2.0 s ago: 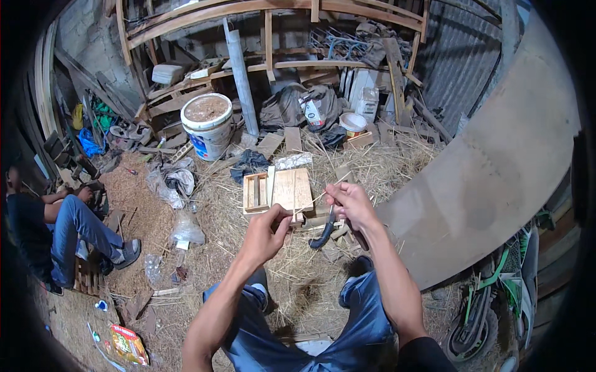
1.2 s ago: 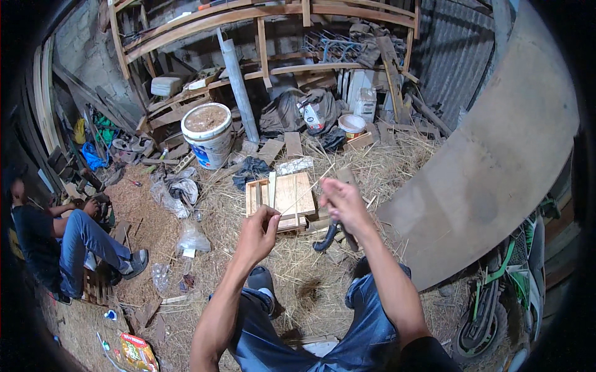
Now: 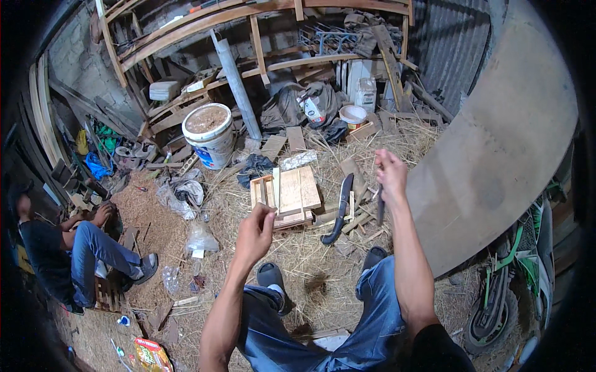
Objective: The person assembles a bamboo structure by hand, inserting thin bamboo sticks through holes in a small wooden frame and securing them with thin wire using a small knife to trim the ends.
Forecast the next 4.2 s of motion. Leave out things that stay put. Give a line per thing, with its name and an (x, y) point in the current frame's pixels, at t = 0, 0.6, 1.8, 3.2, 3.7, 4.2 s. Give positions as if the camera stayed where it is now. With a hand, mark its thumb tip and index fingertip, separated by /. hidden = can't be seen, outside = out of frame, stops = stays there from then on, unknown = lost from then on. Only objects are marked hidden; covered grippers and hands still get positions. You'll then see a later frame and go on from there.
thin bamboo stick: (304, 198) (316, 186) (304, 197) (305, 202) (289, 199) (304, 193)
small dark-handled knife: (381, 200) (326, 216) (346, 216) (338, 210) (383, 200) (349, 225)
left hand: (275, 214)/(273, 216) (288, 213)/(285, 215) (280, 220)/(281, 217) (282, 220)/(286, 212) (264, 222)/(266, 215) (275, 219)/(275, 215)
right hand: (374, 154)/(367, 154) (307, 197)/(303, 203) (322, 183)/(321, 187) (317, 185)/(316, 190) (374, 153)/(366, 157) (327, 178)/(320, 183)

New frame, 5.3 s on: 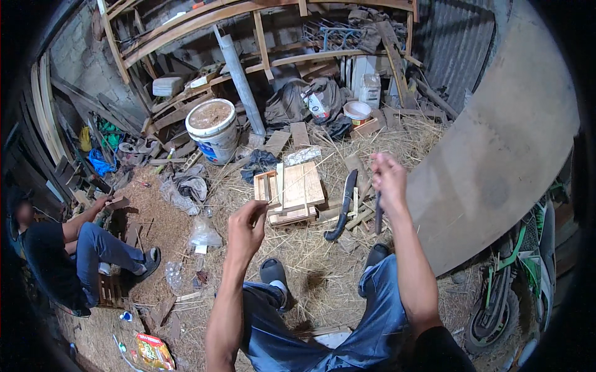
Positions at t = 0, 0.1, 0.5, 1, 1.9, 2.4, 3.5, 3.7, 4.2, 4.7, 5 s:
thin bamboo stick: (296, 185) (313, 178) (316, 186) (318, 191) (313, 194) (313, 201) (329, 184) (325, 176) (327, 178) (326, 181) (324, 183)
small dark-handled knife: (379, 206) (363, 214) (337, 217) (345, 220) (340, 218) (373, 200) (352, 218) (331, 227) (346, 212) (353, 216) (351, 221)
left hand: (266, 212)/(267, 206) (273, 210)/(272, 206) (299, 212)/(298, 207) (299, 212)/(300, 210) (294, 216)/(295, 215) (293, 222)/(292, 223) (296, 218)/(296, 216) (298, 216)/(297, 215) (304, 215)/(303, 213) (299, 217)/(296, 216) (299, 219)/(295, 216)
right hand: (375, 156)/(367, 156) (352, 166)/(344, 164) (319, 186)/(314, 189) (324, 184)/(320, 189) (323, 186)/(316, 187) (364, 155)/(357, 157) (335, 176)/(328, 182) (309, 198)/(306, 207) (324, 181)/(322, 189) (330, 176)/(323, 178) (327, 176)/(321, 183)

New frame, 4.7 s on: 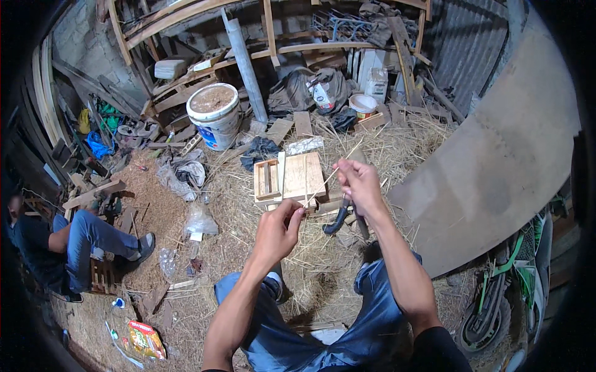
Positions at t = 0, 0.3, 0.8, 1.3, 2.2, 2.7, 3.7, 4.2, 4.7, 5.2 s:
thin bamboo stick: (333, 173) (332, 175) (332, 179) (333, 183) (329, 176) (319, 185) (313, 187) (320, 196) (325, 195) (318, 190)
small dark-handled knife: (359, 212) (357, 217) (368, 210) (373, 206) (362, 210) (341, 213) (353, 224) (378, 198) (371, 208) (362, 208)
right hand: (338, 168)/(330, 170) (335, 168)/(328, 175) (349, 160)/(342, 167) (357, 156)/(350, 164) (352, 160)/(345, 164) (322, 183)/(316, 189) (328, 179)/(320, 182) (371, 150)/(362, 151) (360, 158)/(352, 161) (349, 168)/(342, 176)

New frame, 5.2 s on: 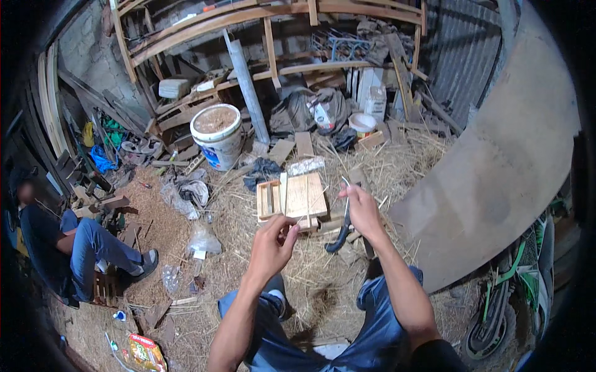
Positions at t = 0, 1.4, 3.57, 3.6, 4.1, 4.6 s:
thin bamboo stick: (319, 210) (312, 214) (327, 210) (323, 211) (315, 203) (301, 210)
small dark-handled knife: (361, 226) (334, 229) (378, 218) (388, 211) (349, 220) (377, 213)
left hand: (297, 226)/(293, 225) (302, 226)/(304, 222) (309, 225)/(305, 224) (305, 228)/(301, 226) (304, 218)/(302, 216) (295, 222)/(293, 220)
right hand: (348, 188)/(342, 196) (318, 204)/(315, 212) (366, 171)/(359, 173) (383, 164)/(376, 164) (329, 188)/(321, 193) (370, 174)/(365, 173)

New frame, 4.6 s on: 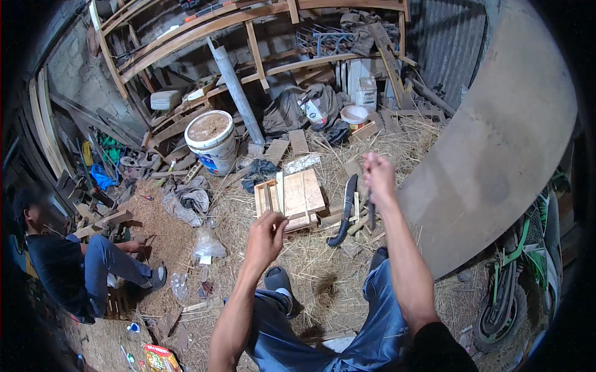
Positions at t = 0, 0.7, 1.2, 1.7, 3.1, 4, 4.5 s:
thin bamboo stick: (293, 208) (300, 195) (304, 218) (311, 184) (301, 190) (304, 191) (302, 195)
small dark-handled knife: (371, 205) (346, 214) (320, 201) (327, 181) (314, 189) (314, 183) (306, 197)
left hand: (288, 220)/(287, 219) (285, 211)/(284, 209) (295, 219)/(294, 218) (309, 199)/(310, 190) (298, 202)/(299, 185) (303, 206)/(305, 189) (303, 203)/(306, 192)
right hand: (359, 166)/(354, 165) (320, 181)/(318, 183) (311, 205)/(314, 204) (328, 180)/(325, 179) (307, 191)/(305, 175) (311, 188)/(308, 173) (305, 200)/(306, 177)

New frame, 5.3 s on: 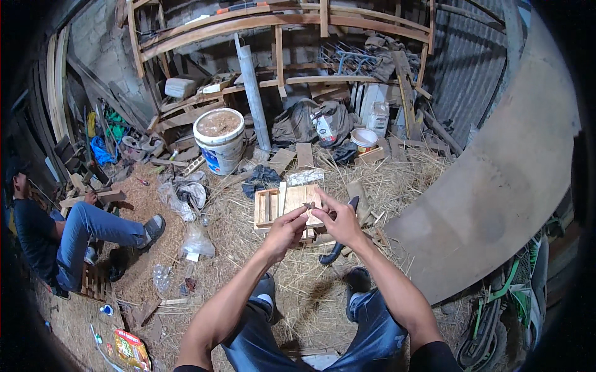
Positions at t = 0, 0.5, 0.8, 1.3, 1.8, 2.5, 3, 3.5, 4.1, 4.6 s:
thin bamboo stick: (310, 210) (309, 207) (315, 215) (320, 205) (318, 207) (319, 205) (317, 203) (319, 202) (322, 197) (325, 198)
small dark-handled knife: (317, 208) (319, 203) (351, 208) (345, 209) (345, 209) (358, 195) (340, 209) (342, 206) (342, 228) (351, 236)
left hand: (307, 216)/(306, 205) (306, 216)/(309, 205) (311, 220)/(317, 211) (315, 218)/(322, 212) (314, 215)/(319, 208) (312, 216)/(316, 206) (313, 213)/(313, 211) stops
right hand: (316, 212)/(319, 192) (316, 206)/(315, 194) (338, 189)/(337, 180) (333, 196)/(333, 188) (327, 205)/(333, 176) (343, 191)/(350, 173) (325, 205)/(333, 183) (333, 199)/(336, 189) (318, 207)/(315, 207) (337, 199)/(333, 201)

